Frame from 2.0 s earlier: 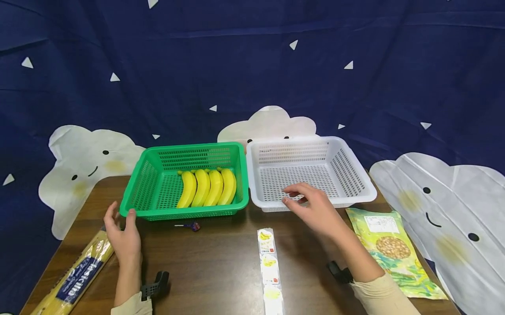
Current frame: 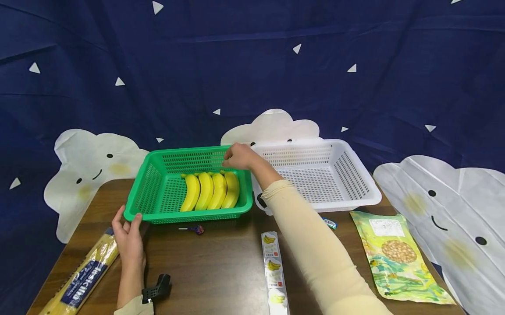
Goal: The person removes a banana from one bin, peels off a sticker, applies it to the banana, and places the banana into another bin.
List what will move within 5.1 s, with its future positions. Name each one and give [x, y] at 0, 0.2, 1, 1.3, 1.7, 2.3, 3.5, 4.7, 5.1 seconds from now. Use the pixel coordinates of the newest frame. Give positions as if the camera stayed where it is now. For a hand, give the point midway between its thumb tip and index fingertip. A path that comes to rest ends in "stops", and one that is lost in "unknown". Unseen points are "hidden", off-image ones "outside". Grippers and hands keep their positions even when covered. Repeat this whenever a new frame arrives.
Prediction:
yellow banana: [233, 188] [233, 188] [233, 188] [233, 188] [231, 189] [230, 190] [235, 176] [248, 176] [255, 183]
right hand: [235, 163] [239, 166] [234, 167] [234, 171] [236, 176] [234, 177] [238, 158] [254, 154] [262, 160]

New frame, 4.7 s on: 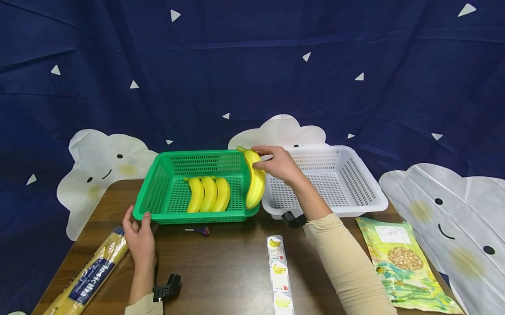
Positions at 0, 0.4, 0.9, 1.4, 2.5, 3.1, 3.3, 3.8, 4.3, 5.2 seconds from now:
yellow banana: [257, 179] [265, 186] [277, 201] [296, 220] [316, 255] [313, 264] [313, 264] [309, 266] stops
right hand: [262, 157] [270, 164] [282, 178] [297, 195] [315, 227] [312, 237] [312, 237] [309, 239] stops

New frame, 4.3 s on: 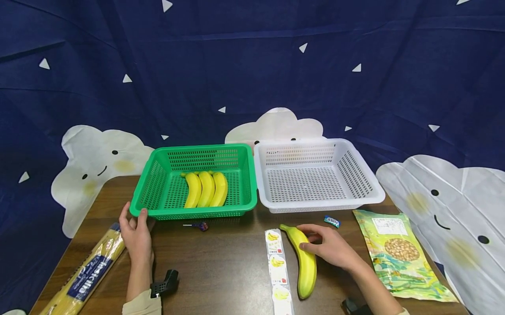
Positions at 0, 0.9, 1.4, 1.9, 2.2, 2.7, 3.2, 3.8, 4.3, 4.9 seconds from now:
left hand: [151, 203] [146, 210] [153, 219] [219, 220] [254, 226] [281, 235] [285, 239] [283, 241] [281, 244] [283, 239]

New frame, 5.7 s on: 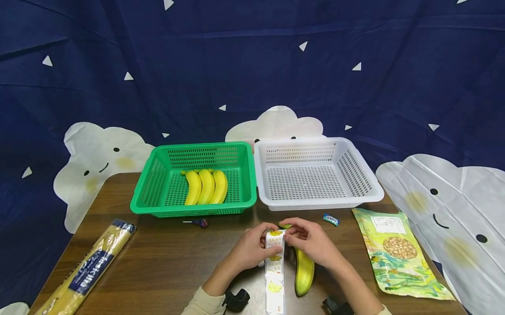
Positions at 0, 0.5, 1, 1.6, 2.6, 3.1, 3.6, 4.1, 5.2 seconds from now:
white strip of banana stickers: [275, 273] [274, 273] [274, 273] [275, 274] [269, 275] [267, 275] [264, 275] [265, 279] [261, 276]
banana label sticker: [275, 239] [277, 240] [275, 239] [277, 241] [276, 240] [275, 239] [274, 237] [278, 231] [282, 227]
left hand: [289, 236] [290, 239] [288, 239] [288, 242] [284, 246] [283, 245] [282, 244] [280, 235] [281, 226]
right hand: [291, 227] [293, 228] [290, 232] [288, 235] [286, 237] [286, 236] [290, 236] [297, 229] [299, 230]

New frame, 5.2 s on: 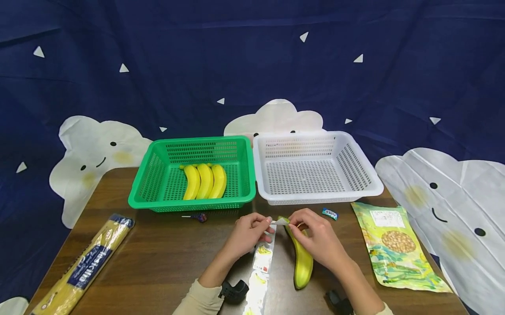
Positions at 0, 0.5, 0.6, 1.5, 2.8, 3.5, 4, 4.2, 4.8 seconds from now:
banana label sticker: [281, 222] [289, 229] [291, 230] [300, 241] stops
left hand: [281, 221] [292, 223] [296, 223] [306, 231] [307, 234] [308, 235] [307, 238] [307, 239] [307, 243]
right hand: [298, 225] [303, 223] [305, 223] [311, 229] [314, 233] [314, 237] stops

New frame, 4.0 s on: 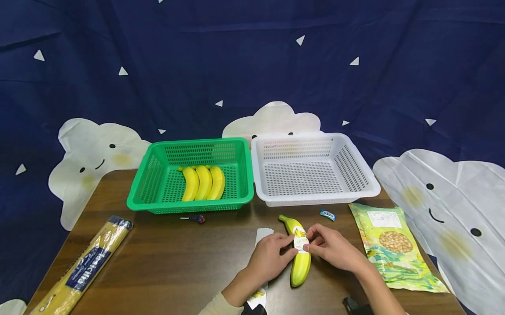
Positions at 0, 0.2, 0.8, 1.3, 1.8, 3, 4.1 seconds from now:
left hand: [305, 239] [305, 240] [305, 244] [305, 242] [305, 243] [305, 248] [274, 203]

